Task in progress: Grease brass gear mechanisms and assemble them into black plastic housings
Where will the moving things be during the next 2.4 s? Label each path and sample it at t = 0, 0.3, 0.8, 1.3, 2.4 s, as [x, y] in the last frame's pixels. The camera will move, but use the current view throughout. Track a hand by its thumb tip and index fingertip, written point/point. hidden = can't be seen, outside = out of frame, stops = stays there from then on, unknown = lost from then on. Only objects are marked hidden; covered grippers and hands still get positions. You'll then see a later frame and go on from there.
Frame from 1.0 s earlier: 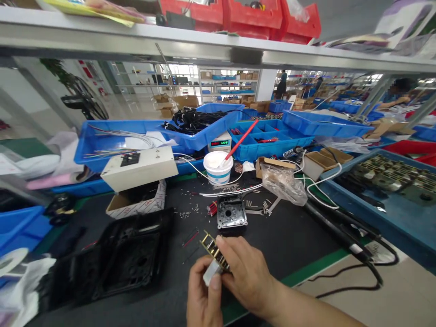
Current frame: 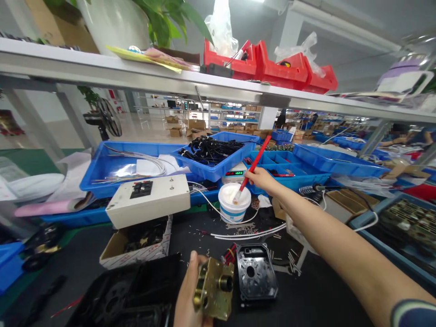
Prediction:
brass gear mechanism: [215, 288] [215, 291] [210, 282] [205, 283] [204, 294]
red-handled grease brush: [253, 166] [255, 177] [299, 191] outside [325, 302]
left hand: [201, 254]/[209, 266] [199, 257]/[210, 269] [192, 259]/[199, 267] [190, 259]/[194, 271] [183, 265]/[192, 274]
right hand: [243, 173]/[244, 177] [242, 185]/[245, 188] [272, 200]/[272, 205] outside [293, 282]/[283, 287]

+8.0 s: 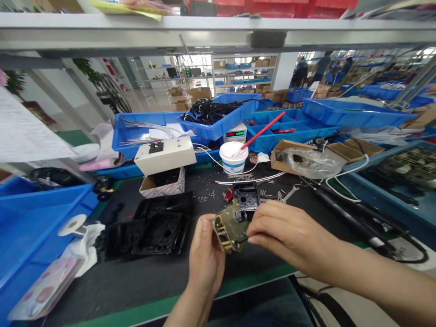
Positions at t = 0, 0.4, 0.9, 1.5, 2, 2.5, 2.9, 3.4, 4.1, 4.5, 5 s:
brass gear mechanism: [230, 227] [230, 228] [232, 229] [227, 219] [221, 211] [215, 203] [216, 203] [231, 208] [236, 203] stops
short black metal shaft: hidden hidden hidden hidden [239, 235] [235, 220] [237, 228] [249, 234] [252, 222] [247, 222] [249, 224]
left hand: [208, 219]/[218, 220] [208, 223]/[219, 224] [211, 231]/[219, 229] [212, 231]/[218, 229] [212, 233]/[212, 225] [210, 226]/[211, 222] [207, 223]/[213, 221] [224, 224]/[223, 221] [232, 222]/[227, 219] [229, 222]/[226, 220] [228, 222]/[227, 219]
right hand: [254, 242]/[252, 245] [249, 244]/[248, 248] [249, 240]/[250, 243] [263, 222]/[241, 202] [243, 246]/[246, 236] [234, 228]/[238, 233] [240, 223]/[227, 236] [265, 238]/[255, 235] [245, 231]/[255, 230] [247, 220]/[248, 230] [252, 227]/[251, 232]

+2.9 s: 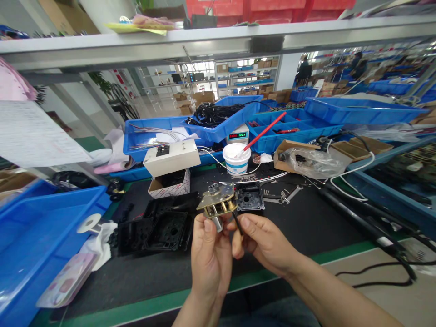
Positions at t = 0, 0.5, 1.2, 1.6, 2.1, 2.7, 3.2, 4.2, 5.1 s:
brass gear mechanism: [218, 201] [232, 205] [236, 201] [233, 201] [234, 201] [228, 201] [238, 203] [289, 221] [283, 238]
black plastic housing: [249, 196] [249, 196] [249, 196] [249, 196] [249, 196] [249, 196] [249, 196] [249, 196] [229, 247]
short black metal shaft: [238, 223] [249, 229] [253, 218] [248, 218] [249, 221] [248, 219] [250, 235] hidden [292, 212]
left hand: [209, 219]/[215, 218] [225, 220]/[224, 218] [233, 218]/[228, 216] [230, 218]/[227, 217] [228, 218]/[228, 216] [229, 218]/[225, 215] [239, 217]/[232, 216] [250, 227]/[251, 214] [237, 267]/[211, 237]
right hand: [240, 219]/[229, 232] [264, 232]/[254, 229] [246, 227]/[256, 227] [247, 217]/[249, 227] [252, 222]/[251, 228] [253, 213]/[246, 213] [269, 234]/[249, 229] [297, 204]/[287, 203] [285, 217]/[284, 221]

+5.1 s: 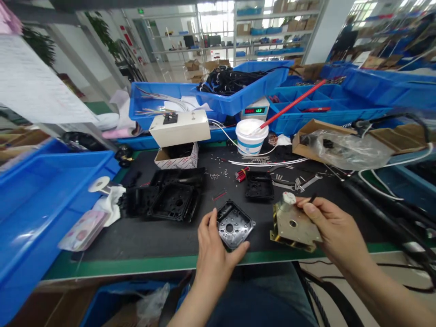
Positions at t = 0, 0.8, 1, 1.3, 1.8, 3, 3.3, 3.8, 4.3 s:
brass gear mechanism: [295, 225] [261, 238] [262, 237] [264, 237] [260, 243] [253, 218] [252, 218] [247, 217] [247, 225]
black plastic housing: [234, 225] [250, 240] [251, 238] [254, 232] [256, 233] [256, 220] [255, 220] [253, 227] [242, 228]
left hand: [239, 244]/[215, 214] [251, 262]/[247, 212] [251, 260]/[249, 216] [253, 261]/[266, 250] [256, 252]/[247, 229] [241, 197]/[242, 206] [240, 198]/[241, 208] [244, 223]/[239, 220] [240, 250]/[234, 215]
right hand: [302, 205]/[298, 209] [262, 221]/[256, 221] [264, 222]/[258, 221] [267, 224]/[261, 221] [280, 213]/[263, 211] [263, 187]/[264, 206] [261, 189]/[262, 207] [260, 237]/[254, 216] [263, 236]/[262, 223]

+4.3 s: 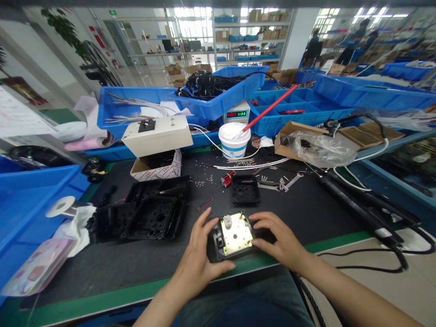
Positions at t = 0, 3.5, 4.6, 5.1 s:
brass gear mechanism: [236, 233] [198, 240] stops
brass gear mechanism: hidden [224, 200] [244, 175] [160, 194]
red-handled grease brush: [268, 109] [268, 109] [268, 109] [256, 105]
black plastic housing: [245, 190] [245, 190] [252, 220] [244, 219]
left hand: [230, 262]/[221, 225] [208, 197]/[214, 200] [243, 161]/[239, 162] [164, 165]/[168, 163]
right hand: [252, 243]/[250, 230] [265, 179]/[262, 177] [262, 203]/[251, 202] [249, 103]/[249, 110]

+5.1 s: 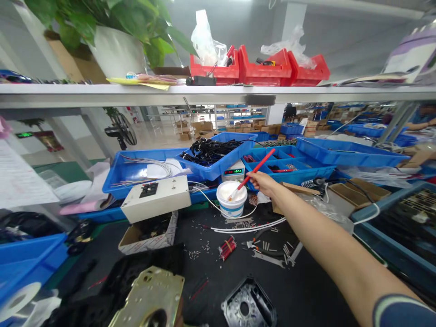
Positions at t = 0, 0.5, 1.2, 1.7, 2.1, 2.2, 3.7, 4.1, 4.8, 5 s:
brass gear mechanism: [154, 300] [161, 307] [187, 320] outside outside outside outside outside outside outside
red-handled grease brush: [253, 173] [274, 166] hidden outside outside outside [286, 170] [265, 176] stops
left hand: [165, 256]/[169, 248] [168, 276]/[172, 275] [181, 291]/[178, 305] [193, 301]/[191, 290] [201, 307]/[195, 314] [199, 304]/[194, 302] [181, 292]/[183, 301] [194, 291]/[189, 300] [267, 288]/[248, 282] [291, 301]/[267, 283]
right hand: [247, 170]/[247, 175] [259, 166]/[264, 176] outside unknown

